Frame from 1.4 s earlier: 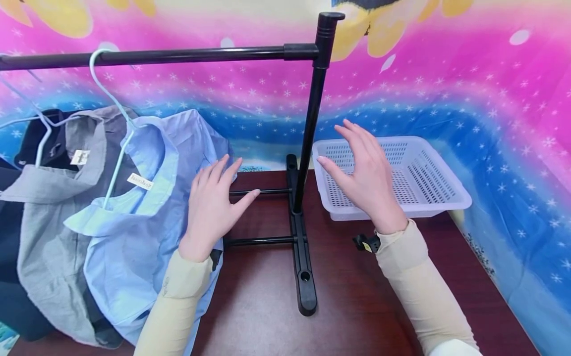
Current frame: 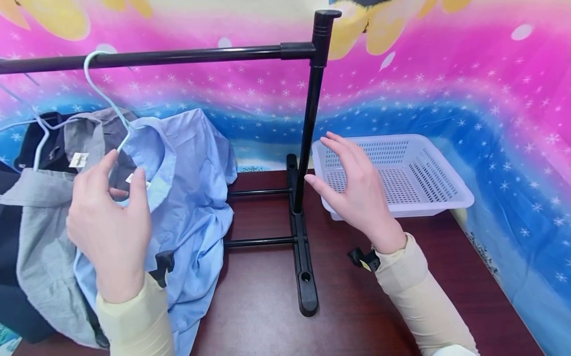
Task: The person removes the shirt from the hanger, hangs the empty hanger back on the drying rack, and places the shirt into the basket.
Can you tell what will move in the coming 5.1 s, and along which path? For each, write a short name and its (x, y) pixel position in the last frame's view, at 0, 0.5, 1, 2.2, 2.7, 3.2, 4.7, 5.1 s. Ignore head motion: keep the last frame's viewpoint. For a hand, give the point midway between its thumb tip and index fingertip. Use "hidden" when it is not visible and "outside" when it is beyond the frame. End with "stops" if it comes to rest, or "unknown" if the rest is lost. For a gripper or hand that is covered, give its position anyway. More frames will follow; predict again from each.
light blue shirt: (178, 218) (179, 212) (183, 207) hidden (262, 195) (306, 229) (289, 259) (285, 263)
mint green clothes hanger: (129, 133) (130, 131) (127, 121) hidden hidden (271, 135) (293, 189) (298, 185)
left hand: (126, 159) (108, 153) (100, 146) unknown
right hand: (317, 159) (314, 163) (313, 164) (304, 165) (312, 190) (360, 220) (357, 215) (361, 211)

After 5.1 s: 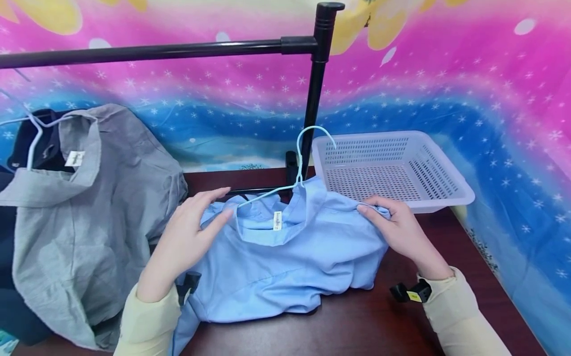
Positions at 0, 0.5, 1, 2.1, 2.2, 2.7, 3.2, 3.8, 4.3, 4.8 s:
light blue shirt: (285, 262) (286, 262) (283, 262) (282, 262) (283, 262) (274, 252) (274, 250) (279, 250) (283, 259) (278, 264)
mint green clothes hanger: (298, 183) (302, 179) (313, 182) (324, 196) (325, 195) (345, 187) (350, 185) (358, 177) (325, 177) (306, 182)
left hand: (233, 201) (223, 221) (234, 223) (249, 220) (243, 219) (213, 208) (208, 208) (226, 207) (267, 221) (278, 224)
right hand: (363, 210) (363, 209) (350, 206) (329, 202) (331, 201) (348, 196) (354, 195) (355, 186) (324, 189) (305, 193)

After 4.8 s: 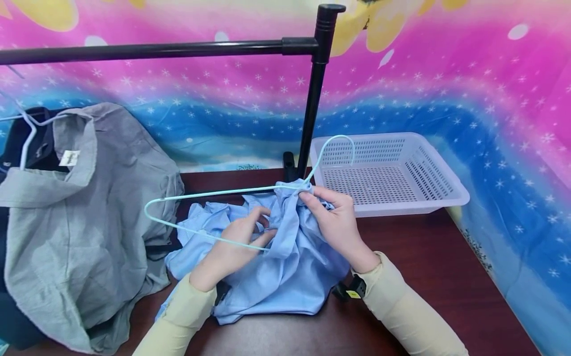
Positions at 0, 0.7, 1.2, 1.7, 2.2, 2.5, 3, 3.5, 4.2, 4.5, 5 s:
light blue shirt: (277, 265) (266, 262) (263, 263) (267, 265) (266, 266) (265, 266) (264, 266) (265, 266) (262, 264) (259, 264) (257, 266)
mint green clothes hanger: (305, 183) (308, 183) (298, 185) (286, 188) (277, 188) (265, 194) (246, 194) (238, 192) (196, 177) (164, 166) (159, 164)
left hand: (276, 224) (200, 188) (195, 178) (250, 198) (259, 201) (261, 201) (243, 197) (240, 192) (200, 178) (167, 167) (161, 163)
right hand: (304, 193) (308, 192) (299, 194) (286, 198) (284, 199) (280, 203) (279, 209) (284, 210) (300, 205) (297, 219) (286, 244)

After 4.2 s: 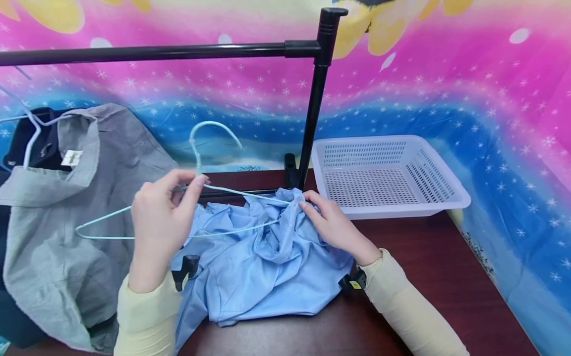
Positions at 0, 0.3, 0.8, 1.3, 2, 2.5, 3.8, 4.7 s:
mint green clothes hanger: (199, 178) (167, 167) (162, 164) (142, 158) (127, 150) (118, 145) (104, 112) (111, 119)
left hand: (203, 178) (170, 167) (164, 163) (144, 156) (126, 144) (118, 139) (101, 103) (98, 103)
right hand: (301, 206) (299, 220) (287, 245) (281, 238) (276, 180) (267, 102) unknown

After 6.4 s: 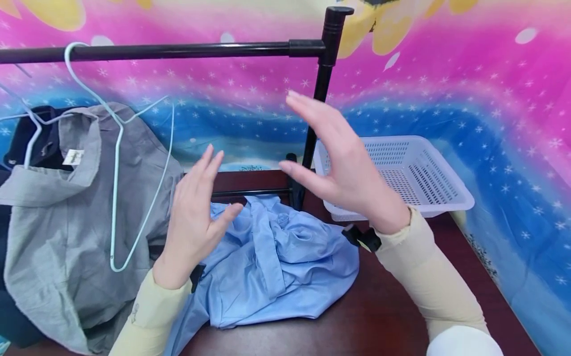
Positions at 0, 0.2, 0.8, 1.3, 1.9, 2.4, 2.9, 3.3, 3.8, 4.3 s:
light blue shirt: (260, 267) (260, 267) (260, 267) (263, 266) (266, 254) (272, 249) (285, 250) (288, 259) (288, 251) (303, 227)
left hand: (233, 179) (239, 193) (247, 226) (242, 261) (236, 244) (243, 228) (259, 227) (270, 242) (269, 238) (288, 217)
right hand: (287, 136) (291, 168) (291, 234) (288, 254) (288, 248) (297, 230) (302, 227) (305, 258) (308, 251) (324, 227)

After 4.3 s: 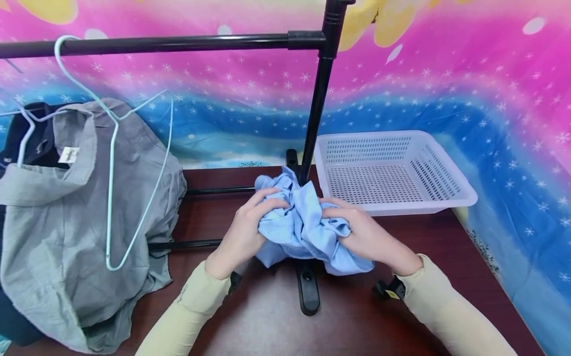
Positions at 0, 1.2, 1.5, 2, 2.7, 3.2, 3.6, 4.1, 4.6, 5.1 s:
light blue shirt: (303, 225) (390, 160) (393, 154) (383, 176) (381, 182) (377, 182) (370, 184) stops
left hand: (288, 215) (367, 155) (371, 156) (363, 180) (359, 186) (366, 182) (361, 186) (365, 180) (355, 175) (324, 179)
right hand: (325, 225) (420, 153) (425, 148) (414, 166) (414, 172) (407, 169) (404, 167) (388, 155) (382, 153) (372, 159)

